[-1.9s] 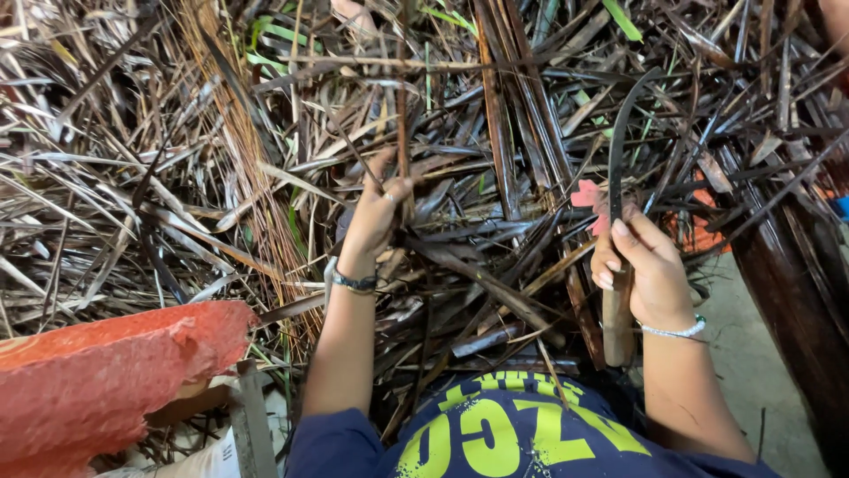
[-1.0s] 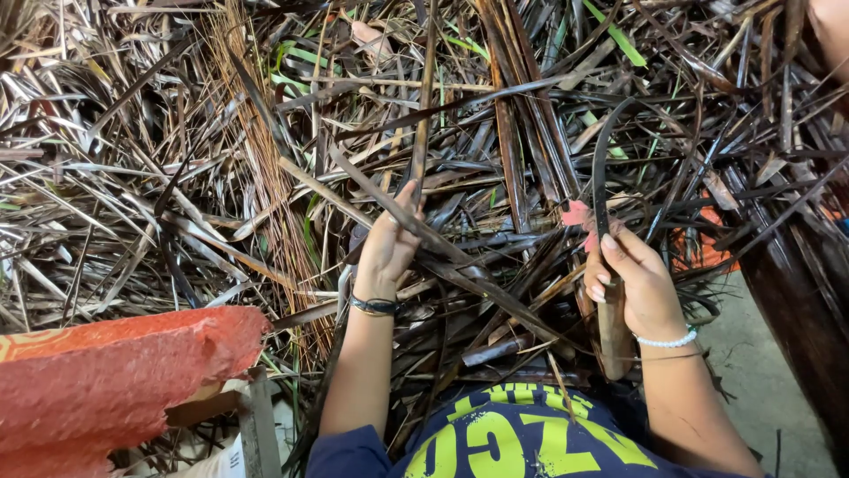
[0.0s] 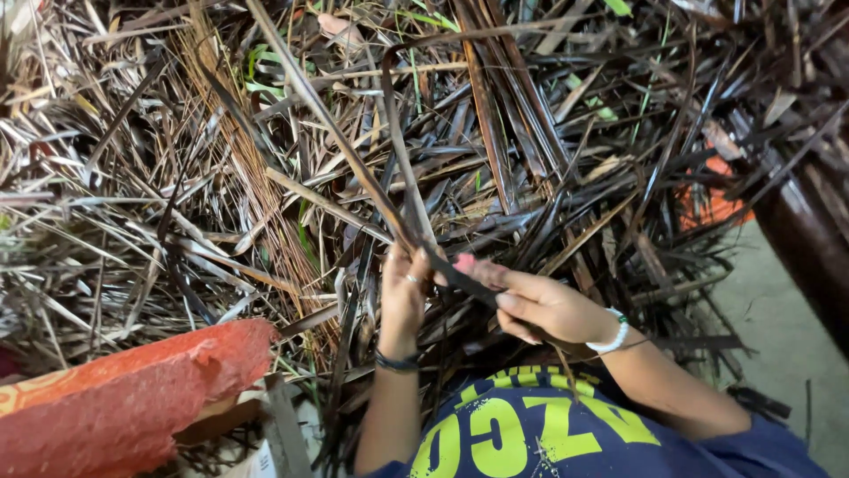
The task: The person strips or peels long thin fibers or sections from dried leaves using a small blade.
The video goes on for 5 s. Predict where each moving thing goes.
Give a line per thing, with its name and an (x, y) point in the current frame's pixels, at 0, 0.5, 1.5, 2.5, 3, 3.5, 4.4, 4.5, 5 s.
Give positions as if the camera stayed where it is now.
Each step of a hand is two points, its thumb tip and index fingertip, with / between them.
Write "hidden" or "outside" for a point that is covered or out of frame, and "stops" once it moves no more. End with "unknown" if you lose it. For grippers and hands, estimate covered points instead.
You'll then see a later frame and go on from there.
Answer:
curved sickle with wooden handle: (486, 295) (449, 301) (460, 290) (470, 315) (464, 314) (469, 348) (470, 309) (469, 323) (465, 301)
long dried palm leaf with thin midrib: (338, 139) (423, 136) (519, 178) (469, 210) (554, 214) (477, 226) (514, 200) (490, 204) (505, 203)
left hand: (429, 248)/(425, 233) (437, 275)/(456, 264) (458, 293)/(464, 276) (455, 317)/(466, 342) (442, 315)/(456, 313) (464, 350)/(450, 370) (457, 323)/(465, 320) (457, 337)/(467, 360) (442, 309)/(444, 292)
right hand: (504, 295)/(470, 276) (471, 305)/(452, 264) (475, 293)/(462, 309) (493, 317)/(476, 334) (479, 311)/(491, 348) (499, 338)/(476, 354) (488, 317)/(455, 314) (492, 333)/(454, 332) (476, 305)/(470, 324)

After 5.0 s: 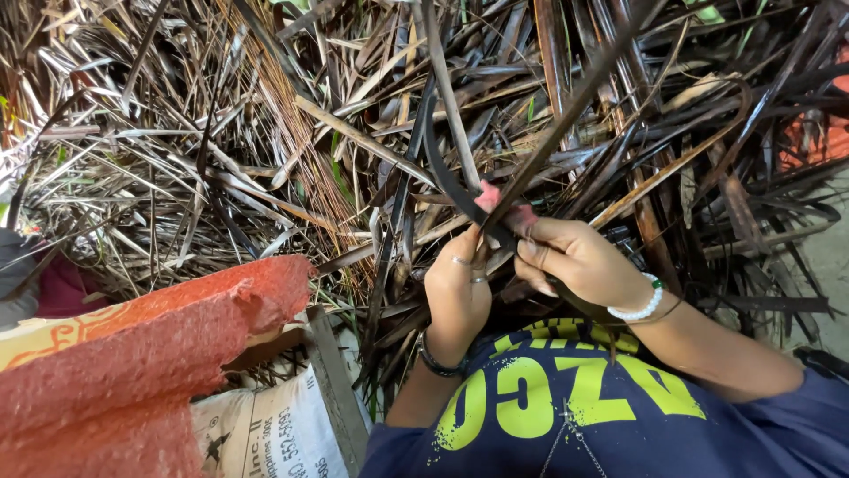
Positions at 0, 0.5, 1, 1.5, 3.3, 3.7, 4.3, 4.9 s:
curved sickle with wooden handle: (507, 238) (543, 187) (671, 115) (541, 175) hidden outside (750, 156) (524, 243)
long dried palm leaf with thin midrib: (564, 122) (559, 144) (593, 163) (572, 81) (625, 181) (396, 135) (352, 186) (486, 264)
left hand: (480, 245)/(482, 227) (480, 262)/(491, 246) (389, 300)/(393, 280) (542, 218)/(518, 178) (368, 258)/(380, 253) (370, 198)/(376, 157) (359, 195)/(364, 184) (503, 270)/(509, 262)
right hand: (520, 242)/(510, 264) (552, 195)/(549, 219) (669, 109)/(656, 87) (549, 179)/(558, 201) unknown

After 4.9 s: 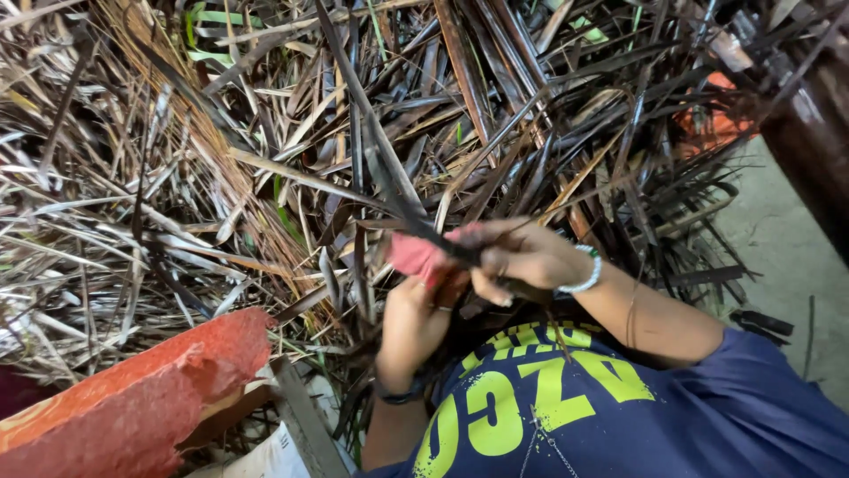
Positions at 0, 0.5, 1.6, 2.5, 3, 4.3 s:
curved sickle with wooden handle: (464, 254) (532, 185) (459, 256) (465, 246) (477, 230) (451, 279)
long dried palm leaf with thin midrib: (435, 279) (432, 201) (462, 185) (478, 191) (487, 190) (467, 225)
left hand: (454, 283)/(457, 274) (374, 286)/(384, 283) (437, 256)/(450, 251) (442, 271)/(460, 285) (438, 284)/(455, 301) (406, 327)/(422, 316)
right hand: (490, 253)/(454, 236) (528, 204)/(502, 197) (467, 262)/(436, 228) (472, 247)/(446, 248) (479, 239)/(463, 256) (468, 275)/(464, 298)

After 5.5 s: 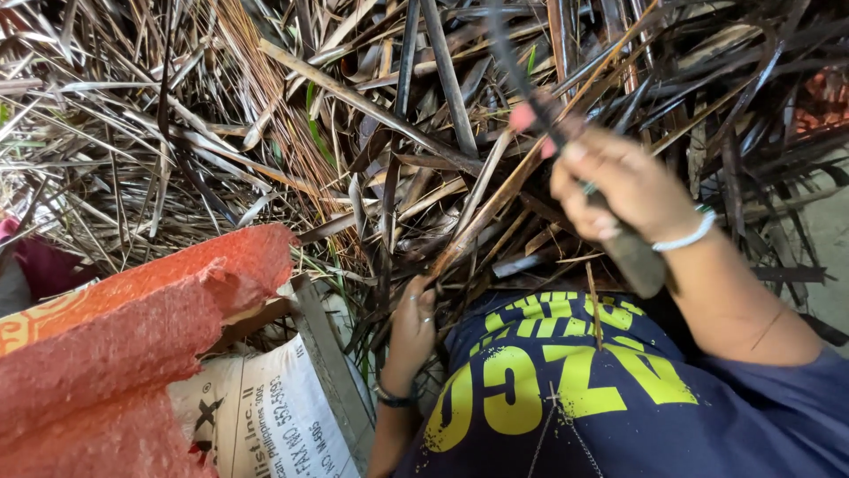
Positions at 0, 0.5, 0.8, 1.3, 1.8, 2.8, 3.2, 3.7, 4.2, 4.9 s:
curved sickle with wooden handle: (562, 146) (547, 163) (506, 230) (611, 120) (534, 194) (848, 56) (549, 204) (518, 215) (545, 185) (597, 128)
long dried palm leaf with thin midrib: (544, 139) (537, 152) (540, 144) (542, 171) (552, 147) (587, 156) (525, 185) (535, 160) (532, 174) (541, 154)
left hand: (434, 295)/(438, 278) (460, 277)/(463, 255) (475, 251)/(495, 256) (447, 299)/(453, 318) (496, 242)/(506, 227) (358, 295)/(373, 299) (431, 252)/(451, 260) (461, 253)/(477, 268) (455, 268)/(467, 288) (431, 293)/(440, 309)
right hand: (562, 149)/(535, 153) (555, 176)/(519, 119) (526, 240)/(501, 245) (612, 132)/(581, 127) (549, 204)/(521, 171) outside/(836, 57) (552, 215)/(537, 213) (541, 221)/(519, 236) (554, 197)/(514, 143) (602, 137)/(555, 87)

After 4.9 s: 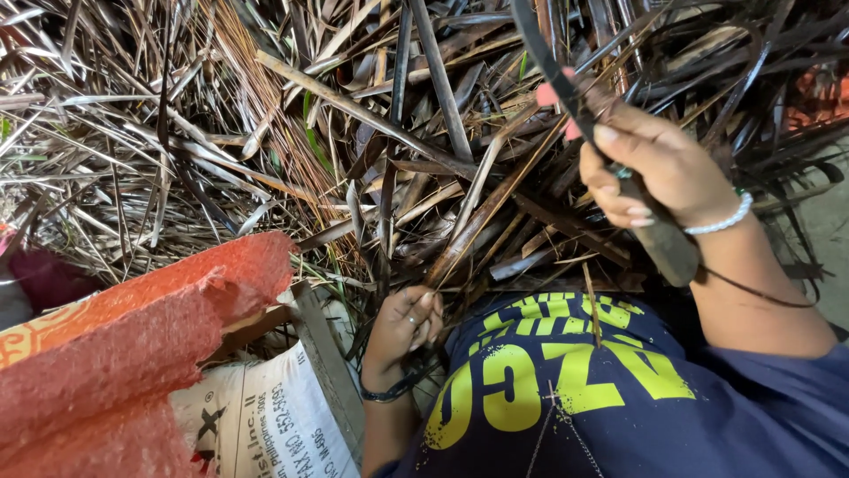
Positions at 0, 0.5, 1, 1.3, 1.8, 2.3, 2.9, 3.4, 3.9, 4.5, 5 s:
curved sickle with wooden handle: (592, 130) (672, 77) (638, 123) (512, 240) (600, 153) (805, 111) (557, 174) (611, 161) (547, 183) (545, 201) (632, 175)
long dried palm leaf with thin midrib: (537, 157) (555, 146) (565, 144) (537, 169) (547, 165) hidden hidden hidden hidden (628, 224) (784, 139)
left hand: (430, 297)/(440, 313) (419, 301)/(433, 291) (483, 246)/(484, 232) (482, 244)/(499, 254) (461, 255)/(474, 268) (119, 308)/(159, 262) (252, 226)/(264, 173) (339, 272)/(336, 255) (298, 300)/(315, 319) (332, 58)/(345, 53) (506, 258)/(500, 221)
right hand: (597, 138)/(549, 90) (675, 87)/(645, 47) (646, 136)/(608, 90) (534, 242)/(512, 242) (603, 154)/(571, 137) outside/(837, 142) (569, 174)/(547, 207) (620, 168)/(600, 207) (558, 192)/(510, 182) (549, 234)/(524, 270) (647, 171)/(599, 212)

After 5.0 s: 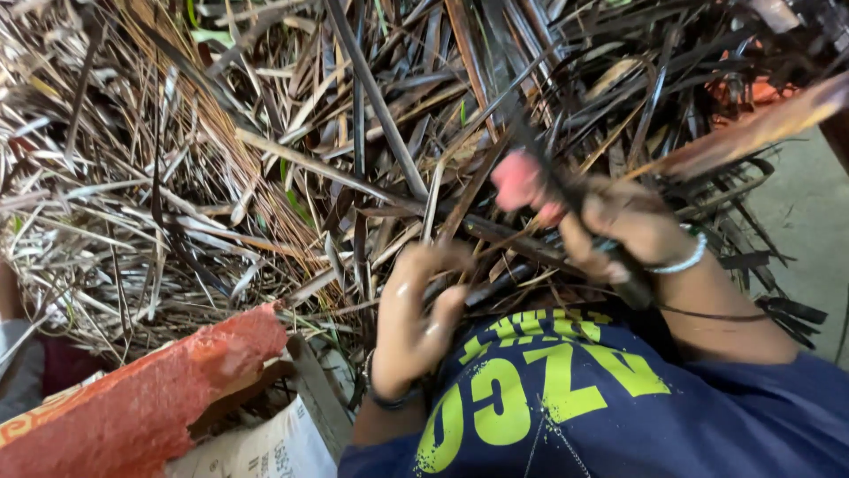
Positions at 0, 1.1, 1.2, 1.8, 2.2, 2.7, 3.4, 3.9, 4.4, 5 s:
curved sickle with wooden handle: (576, 202) (556, 186) (506, 241) (522, 239) (554, 173) (541, 200) (563, 181) (512, 248) (525, 226) (513, 269)
long dried palm leaf with thin midrib: (690, 157) (491, 204) (498, 205) (491, 221) (517, 209) (502, 215) (497, 209) (519, 212) (517, 214) (509, 234)
left hand: (481, 289)/(473, 256) (468, 305)/(484, 301) (472, 304)/(486, 294) (467, 303)/(472, 287) (461, 305)/(457, 288) (454, 301)/(453, 289) (437, 307)/(428, 296) (462, 300)/(461, 286) (460, 304)/(470, 310) (468, 317)/(476, 337)
right hand: (587, 196)/(556, 237) (562, 193)/(550, 203) (523, 245)/(495, 227) (528, 236)/(502, 216) (553, 180)/(533, 178) (541, 206)/(530, 215) (555, 196)/(534, 176) (521, 250)/(485, 210) (532, 232)/(489, 196) (530, 268)/(512, 280)

